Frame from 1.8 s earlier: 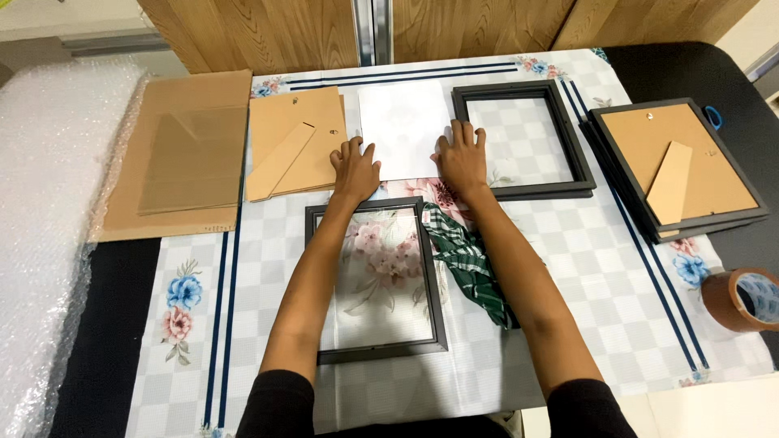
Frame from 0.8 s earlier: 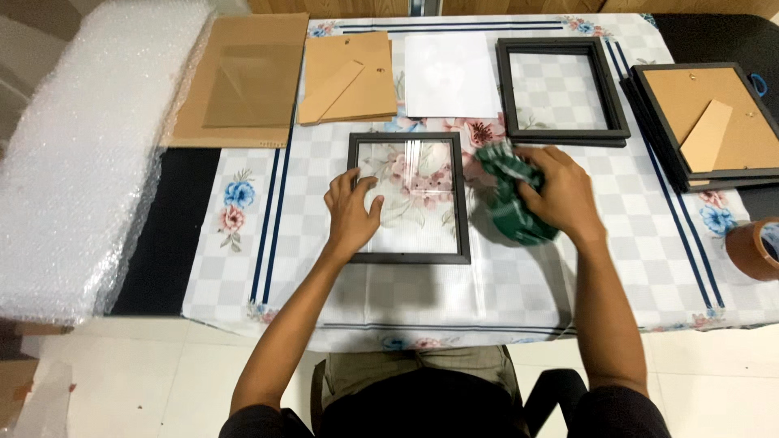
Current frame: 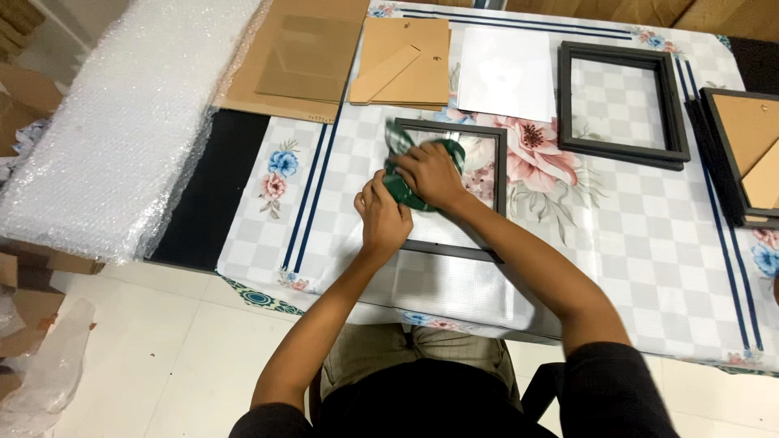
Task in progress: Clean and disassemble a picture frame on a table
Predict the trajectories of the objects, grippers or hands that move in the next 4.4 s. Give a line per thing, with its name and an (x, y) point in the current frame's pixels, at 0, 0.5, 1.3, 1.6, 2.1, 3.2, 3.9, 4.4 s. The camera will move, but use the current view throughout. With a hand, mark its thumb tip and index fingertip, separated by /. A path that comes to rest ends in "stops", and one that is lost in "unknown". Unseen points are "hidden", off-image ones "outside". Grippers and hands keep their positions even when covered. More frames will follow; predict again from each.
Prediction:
green plaid cloth: (416, 173) (430, 170) (450, 139) (490, 177) (427, 179) (439, 182) (507, 166) (585, 185)
left hand: (402, 205)/(386, 170) (403, 205)/(391, 168) (422, 205)/(412, 184) (428, 204)/(408, 185) (404, 193)/(404, 168) (411, 186)/(397, 163) (422, 189)/(400, 168) (407, 167)/(394, 161)
right hand: (397, 168)/(396, 154) (426, 187)/(426, 164) (450, 150)/(448, 134) (484, 189)/(494, 173) (420, 192)/(428, 178) (431, 175)/(443, 160) (505, 155)/(521, 136) (493, 193)/(517, 185)

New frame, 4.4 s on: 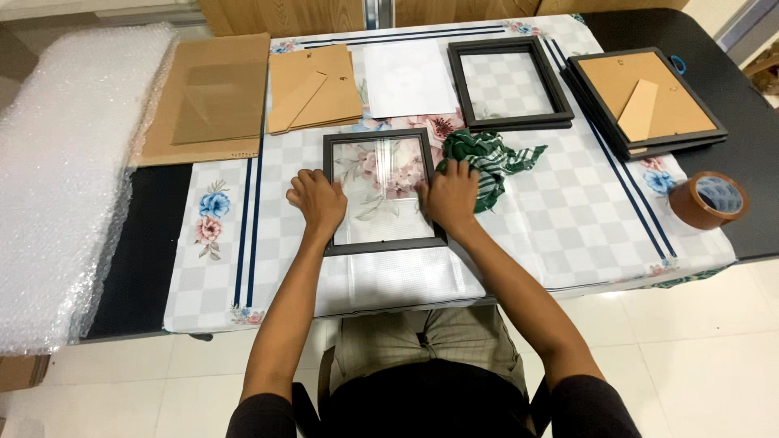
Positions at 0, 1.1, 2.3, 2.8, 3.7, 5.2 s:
black picture frame: (383, 191) (396, 179) (389, 179) (388, 180) (388, 191) (388, 191)
clear glass pane: (383, 191) (396, 179) (389, 177) (387, 173) (414, 151) (414, 141)
green plaid cloth: (487, 164) (487, 164) (487, 164) (487, 164) (473, 164) (438, 130)
left hand: (337, 182)/(324, 179) (339, 171)/(333, 153) (341, 171)/(335, 147) (345, 163)/(335, 150) (378, 171)/(383, 163) (370, 160)/(387, 155)
right hand: (421, 185)/(439, 174) (452, 158)/(456, 144) (430, 171)/(437, 145) (422, 158)/(430, 143) (485, 148)/(489, 131) (445, 152)/(446, 125)

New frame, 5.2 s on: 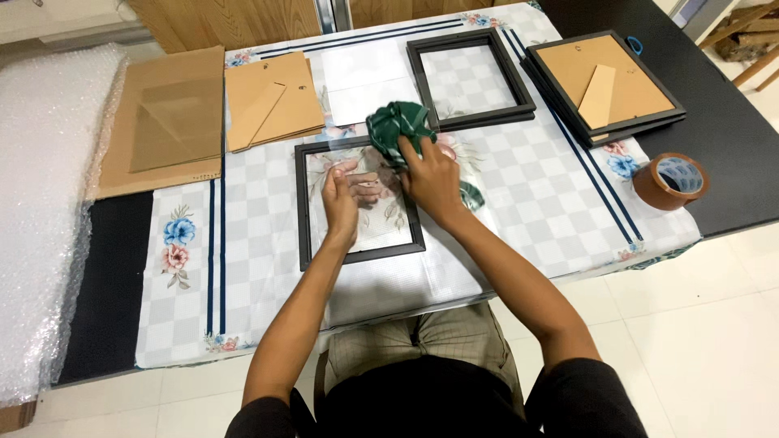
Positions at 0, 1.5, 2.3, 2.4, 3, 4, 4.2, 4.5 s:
clear glass pane: (380, 146) (427, 124) (375, 149) (373, 148) (349, 156) (259, 200) (242, 182) (210, 140)
green plaid cloth: (402, 134) (449, 119) (361, 117) (353, 119) (318, 162) (464, 182) stops
left hand: (336, 171)/(353, 164) (399, 197)/(406, 158) (306, 179)/(362, 159) (307, 176)/(361, 158) (280, 188)/(332, 164) (199, 202)/(204, 190) (181, 185)/(144, 211) (194, 164)/(159, 150)
right hand: (413, 155)/(409, 127) (452, 82)/(458, 104) (365, 143)/(357, 111) (362, 149)/(352, 116) (337, 184)/(317, 158) (271, 163)/(275, 147) (254, 142)/(257, 129) (233, 120)/(235, 109)

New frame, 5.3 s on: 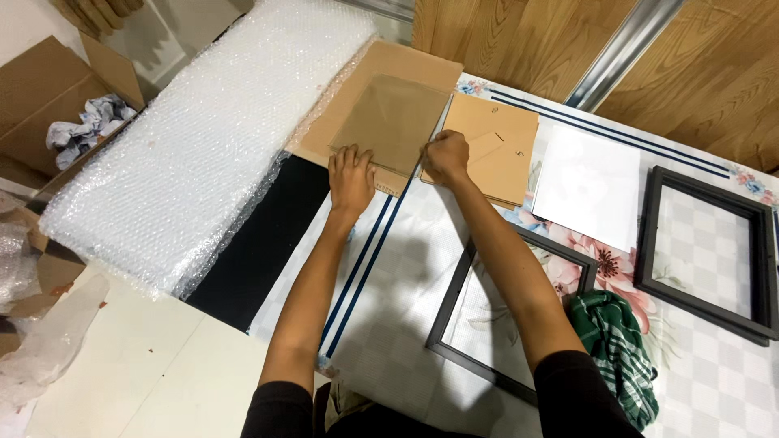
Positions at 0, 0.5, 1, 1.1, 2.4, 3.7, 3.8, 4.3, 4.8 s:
black picture frame: (516, 311) (516, 311) (516, 311) (516, 311) (542, 323) (724, 244) (720, 245) (721, 248) (733, 252)
left hand: (373, 168)/(371, 153) (373, 168)/(370, 155) (388, 163)/(383, 149) (412, 168)/(409, 157) (486, 307)/(477, 289) (672, 246)/(664, 212) (670, 241)/(663, 209) (687, 248)/(667, 209) (778, 368)/outside
right hand: (431, 143)/(433, 137) (425, 150)/(432, 147) (456, 165)/(457, 150) (477, 182)/(477, 166) (615, 371)/(630, 373) outside outside outside outside

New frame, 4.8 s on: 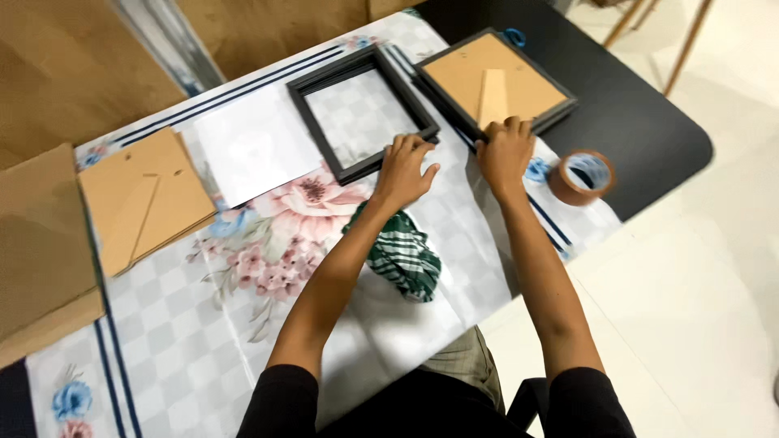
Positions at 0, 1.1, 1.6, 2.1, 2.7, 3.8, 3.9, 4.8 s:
green plaid cloth: (400, 253) (400, 253) (400, 253) (400, 253) (400, 253) (400, 253) (400, 253) (287, 214)
black picture frame: (494, 85) (491, 99) (510, 103) (458, 82) (285, 237) (304, 264) (303, 267) (309, 273)
brown backing board with stand: (494, 85) (493, 99) (512, 103) (459, 83) (282, 242) (302, 269) (302, 272) (306, 277)
left hand: (436, 168)/(431, 148) (496, 150)/(479, 145) (500, 149)/(486, 139) (431, 132)/(417, 126) (205, 290)/(190, 281) (219, 298)/(213, 294) (218, 299)/(212, 296) (211, 308)/(204, 291)
right hand: (479, 145)/(491, 132) (516, 146)/(530, 148) (539, 140)/(536, 151) (490, 145)/(488, 149) (325, 315)/(335, 313) (317, 381)/(312, 384) (320, 386)/(311, 391) (294, 234)/(287, 216)

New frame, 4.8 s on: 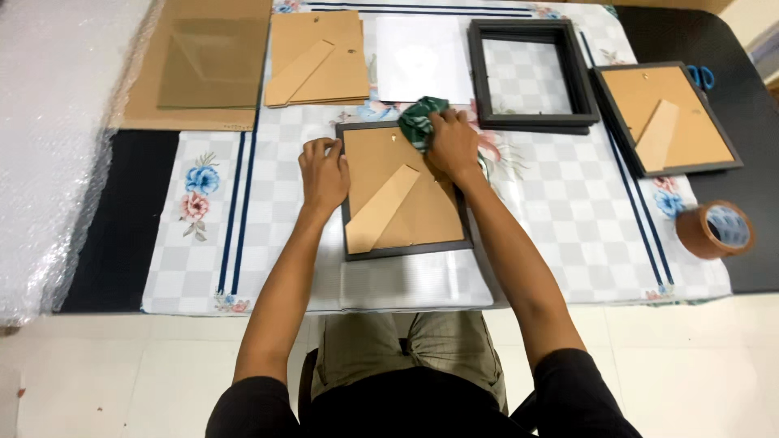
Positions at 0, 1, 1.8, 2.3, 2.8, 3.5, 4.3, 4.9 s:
green plaid cloth: (422, 123) (369, 225) (435, 167) (401, 124) (459, 158) (510, 188) stops
left hand: (343, 157)/(342, 142) (346, 154)/(337, 146) (348, 154)/(341, 140) (358, 175)/(347, 154) (359, 171)/(347, 149) (412, 193)/(393, 174) (401, 175)/(381, 157) (386, 183)/(372, 160)
right hand: (427, 138)/(431, 120) (367, 239)/(371, 220) (434, 168)/(447, 157) (392, 134)/(398, 113) (458, 162)/(468, 146) (458, 165)/(451, 161) (464, 164)/(454, 165) (449, 175)/(451, 164)

